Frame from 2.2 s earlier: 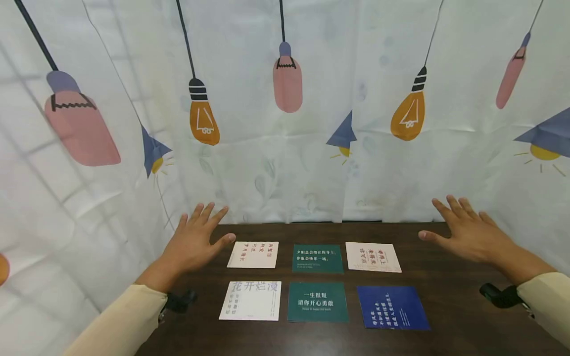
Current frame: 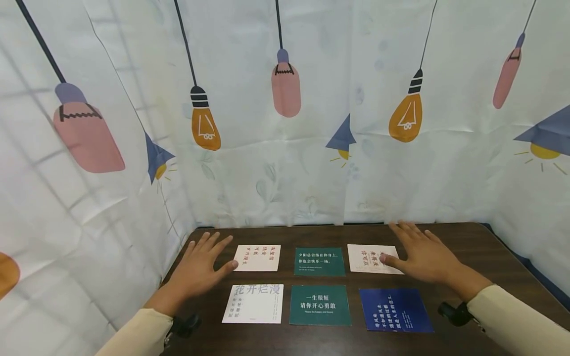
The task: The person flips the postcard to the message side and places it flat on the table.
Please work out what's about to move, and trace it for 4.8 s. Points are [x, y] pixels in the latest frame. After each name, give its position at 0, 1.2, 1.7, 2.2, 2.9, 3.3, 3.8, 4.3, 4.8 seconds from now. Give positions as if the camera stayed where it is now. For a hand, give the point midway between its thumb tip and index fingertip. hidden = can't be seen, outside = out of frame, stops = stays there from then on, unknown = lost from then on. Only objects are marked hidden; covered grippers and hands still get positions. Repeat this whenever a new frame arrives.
left hand: [223, 252] [221, 261] [220, 266] [219, 271] [219, 276] [219, 279] [219, 282] [219, 286] [220, 288]
right hand: [380, 242] [361, 251] [354, 257] [345, 262] [335, 267] [329, 270] [323, 275] [315, 281] [308, 284]

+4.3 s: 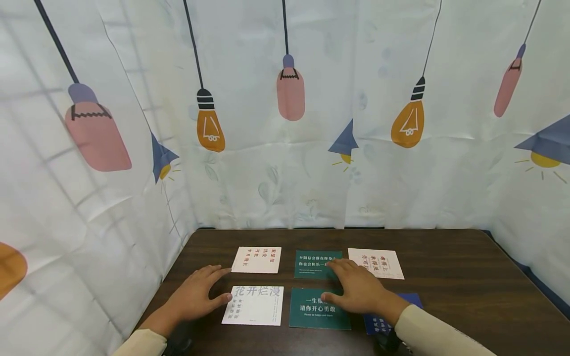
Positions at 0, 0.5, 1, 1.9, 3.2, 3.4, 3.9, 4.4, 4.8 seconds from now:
left hand: [220, 286] [220, 288] [221, 292] [223, 297] [224, 299] stops
right hand: [315, 283] [309, 286] [302, 289] [291, 297] [274, 302] [272, 303] stops

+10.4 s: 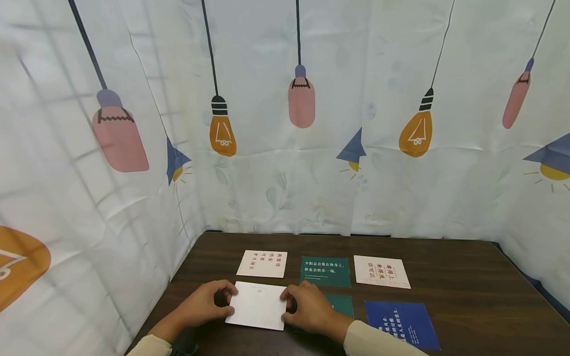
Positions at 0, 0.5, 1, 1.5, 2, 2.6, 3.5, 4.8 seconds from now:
left hand: [225, 307] [225, 311] [225, 311] [225, 311] [226, 308] [237, 304] [253, 301] [268, 305]
right hand: [272, 314] [271, 316] [270, 317] [271, 318] [274, 313] [286, 307] [304, 307] [320, 307]

